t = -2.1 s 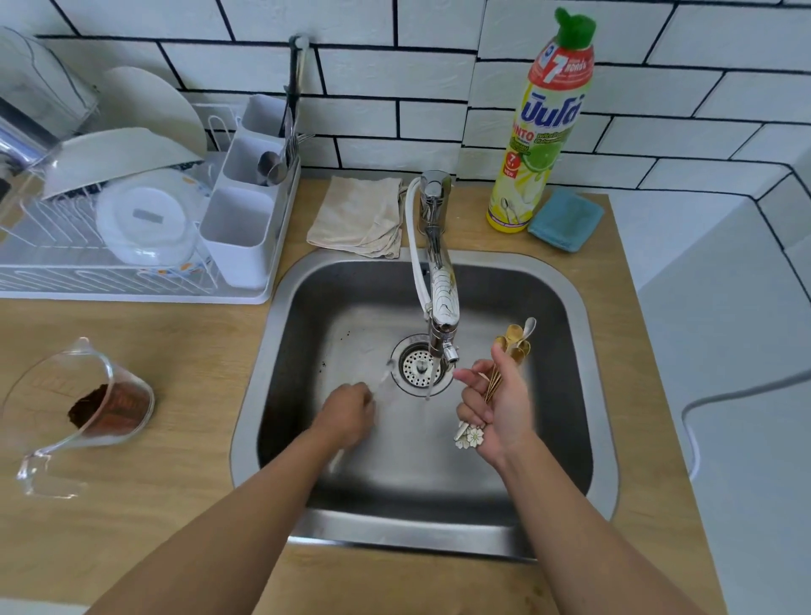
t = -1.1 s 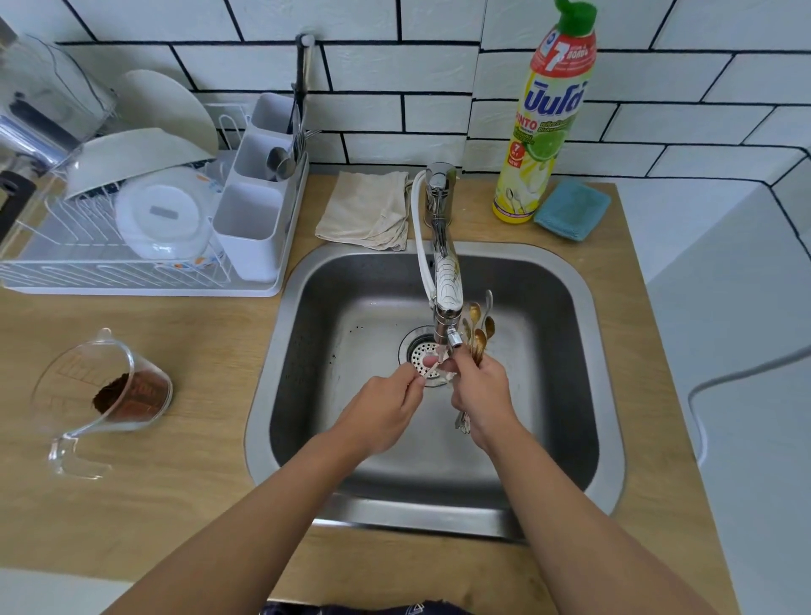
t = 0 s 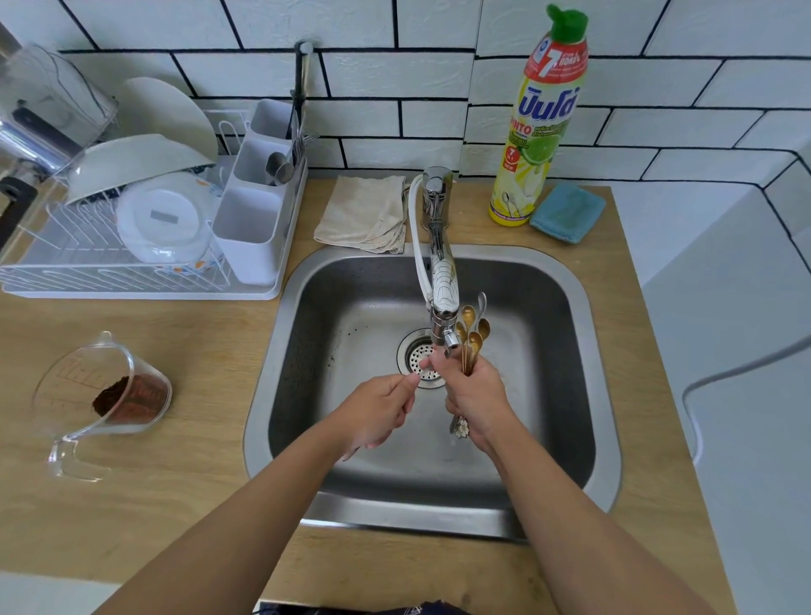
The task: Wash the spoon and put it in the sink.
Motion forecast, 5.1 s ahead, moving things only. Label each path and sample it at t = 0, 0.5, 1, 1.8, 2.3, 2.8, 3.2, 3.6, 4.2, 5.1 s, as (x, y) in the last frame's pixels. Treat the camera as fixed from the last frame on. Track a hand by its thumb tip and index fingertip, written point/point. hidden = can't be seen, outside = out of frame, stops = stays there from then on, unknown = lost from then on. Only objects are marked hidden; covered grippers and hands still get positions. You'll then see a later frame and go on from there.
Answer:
bunch of gold and white spoons: (469, 364) (467, 357) (462, 361) (471, 363) (476, 357) (469, 362) (486, 359) (519, 352) (538, 339) (511, 342)
long white spoon: (403, 388) (401, 396) (399, 404) (406, 390) (412, 381) (411, 377) (417, 387) (470, 346) (485, 334) (468, 340)
left hand: (418, 373)/(407, 409) (418, 376)/(407, 410) (416, 375)/(414, 409) (415, 378)/(416, 402) (416, 375)/(408, 400) (418, 367)/(420, 394) (413, 378)/(417, 413) (444, 356)/(449, 382) (436, 355)/(440, 382) (441, 359)/(438, 384)
right hand: (440, 352)/(434, 356) (445, 345)/(431, 348) (435, 351)/(425, 359) (431, 354)/(425, 362) (429, 351)/(431, 350) (424, 357)/(424, 358) (445, 345)/(441, 346) (493, 328)/(480, 336) (504, 319)/(501, 324) (483, 325)/(472, 328)

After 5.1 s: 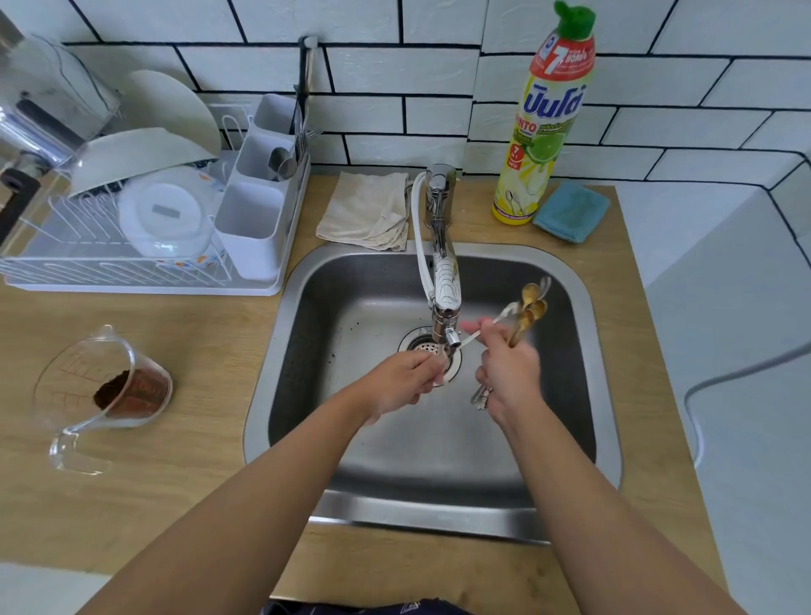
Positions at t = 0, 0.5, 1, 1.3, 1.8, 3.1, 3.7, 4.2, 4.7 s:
bunch of gold and white spoons: (512, 341) (508, 341) (492, 348) (494, 349) (455, 368) (469, 352) (482, 354) (491, 350) (432, 373)
long white spoon: (469, 339) (468, 334) (458, 340) (424, 372) (395, 389) (413, 387) (445, 377) (485, 351) hidden
left hand: (442, 357)/(438, 382) (445, 349)/(442, 377) (445, 354)/(443, 383) (408, 383)/(425, 391) (385, 392)/(380, 421) (408, 395)/(395, 407) (437, 383)/(428, 395) (456, 384)/(445, 386) (431, 398)/(418, 412)
right hand: (484, 324)/(473, 327) (477, 320)/(464, 325) (462, 331)/(459, 338) (453, 339)/(465, 329) (426, 352)/(419, 355) (452, 336)/(432, 341) (460, 335)/(460, 361) (476, 332)/(469, 358) (450, 337)/(440, 330)

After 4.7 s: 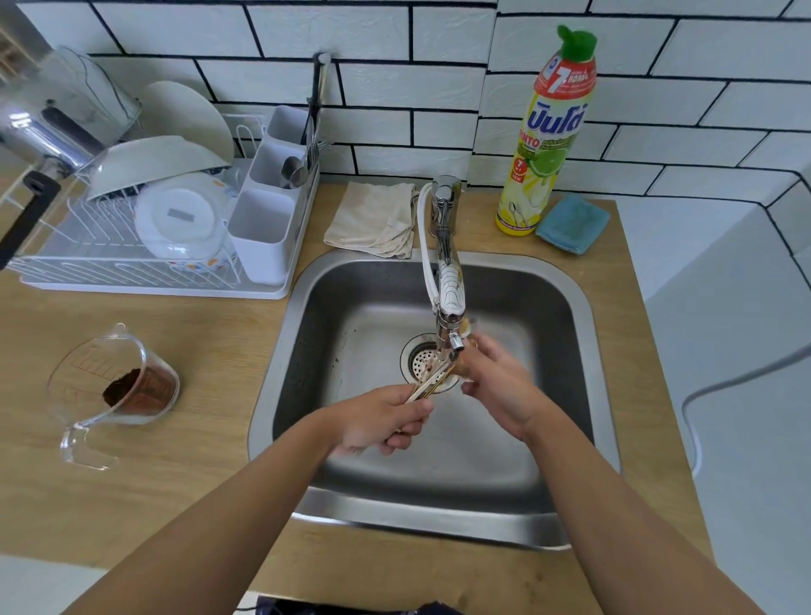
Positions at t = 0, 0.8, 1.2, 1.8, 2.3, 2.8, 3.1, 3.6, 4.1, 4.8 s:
bunch of gold and white spoons: (435, 378) (402, 382) (401, 384) (406, 393) (410, 393) (411, 393) (412, 395) (418, 388) (419, 387) (409, 388)
left hand: (434, 402)/(421, 415) (416, 399)/(420, 406) (414, 396)/(421, 405) (419, 405)/(423, 415) (417, 404)/(426, 420) (404, 400)/(420, 410) (409, 405)/(412, 422) (416, 396)/(418, 419) (406, 394)/(419, 410) (410, 392)/(412, 407)
right hand: (453, 343)/(444, 336) (437, 361)/(434, 351) (432, 356)/(429, 344) (433, 353)/(427, 354) (445, 346)/(438, 327) (445, 350)/(426, 351) (442, 349)/(430, 345) (427, 344)/(446, 329) (429, 359)/(433, 344) (431, 358)/(432, 350)

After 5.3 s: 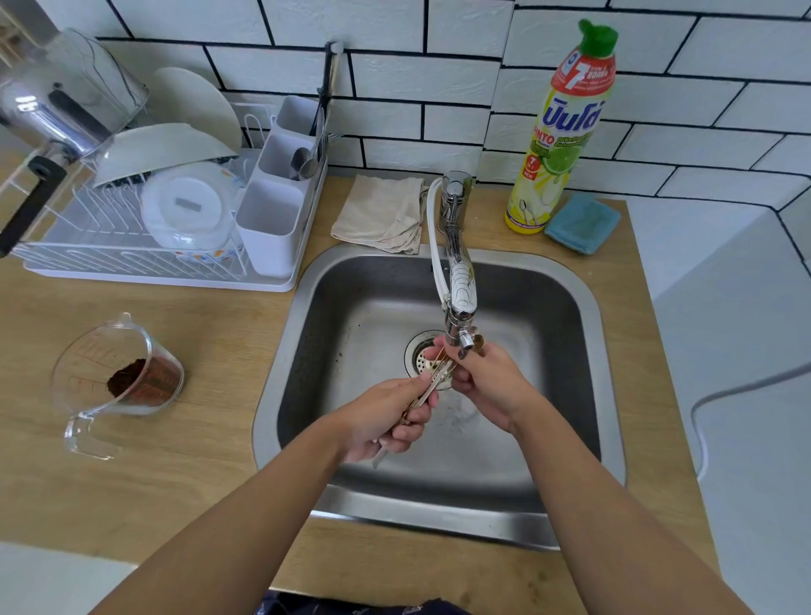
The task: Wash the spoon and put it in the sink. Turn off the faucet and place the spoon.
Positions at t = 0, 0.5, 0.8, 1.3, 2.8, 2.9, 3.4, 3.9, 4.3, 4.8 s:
bunch of gold and white spoons: (433, 383) (478, 358) (507, 350) (424, 382) (375, 333) (373, 356) (350, 381) (362, 345) (357, 341) (352, 295)
left hand: (433, 372)/(435, 403) (452, 364)/(460, 387) (486, 343)/(490, 350) (429, 401)/(417, 414) (360, 370)/(354, 357) (352, 380)/(347, 377) (334, 394)/(330, 393) (361, 350)/(347, 361) (351, 351)/(340, 365) (351, 316)/(346, 341)
right hand: (442, 345)/(432, 346) (486, 332)/(481, 337) (524, 324)/(520, 328) (424, 352)/(435, 330) (502, 347)/(514, 356) (502, 357)/(504, 356) (491, 387)/(486, 380) (490, 219)/(449, 176) (493, 286)/(493, 277) (541, 318)/(552, 329)

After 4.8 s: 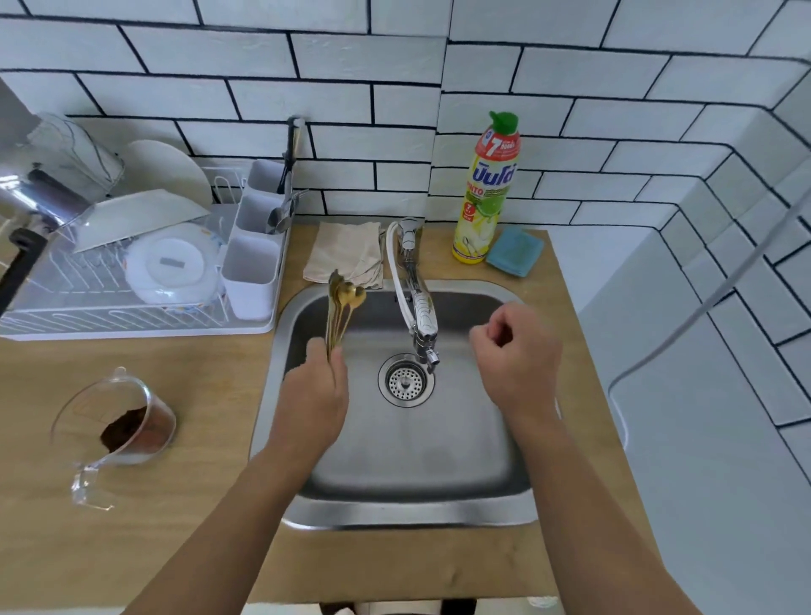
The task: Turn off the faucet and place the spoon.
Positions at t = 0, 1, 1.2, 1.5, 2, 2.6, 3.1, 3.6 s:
bunch of gold and white spoons: (336, 330) (340, 412) (340, 344) (339, 360) (384, 384) (461, 399) (457, 395) (410, 293)
left hand: (337, 348)/(334, 369) (323, 415)/(323, 420) (337, 368)/(334, 385) (335, 375)/(331, 390) (391, 394)/(393, 415) (348, 387)/(391, 414) (354, 366)/(393, 373) (239, 274)/(283, 278)
right hand: (487, 334)/(496, 341) (462, 404)/(461, 390) (477, 365)/(484, 366) (468, 375)/(476, 373) (417, 388)/(414, 421) (469, 368)/(455, 383) (437, 379)/(418, 398) (385, 275)/(368, 300)

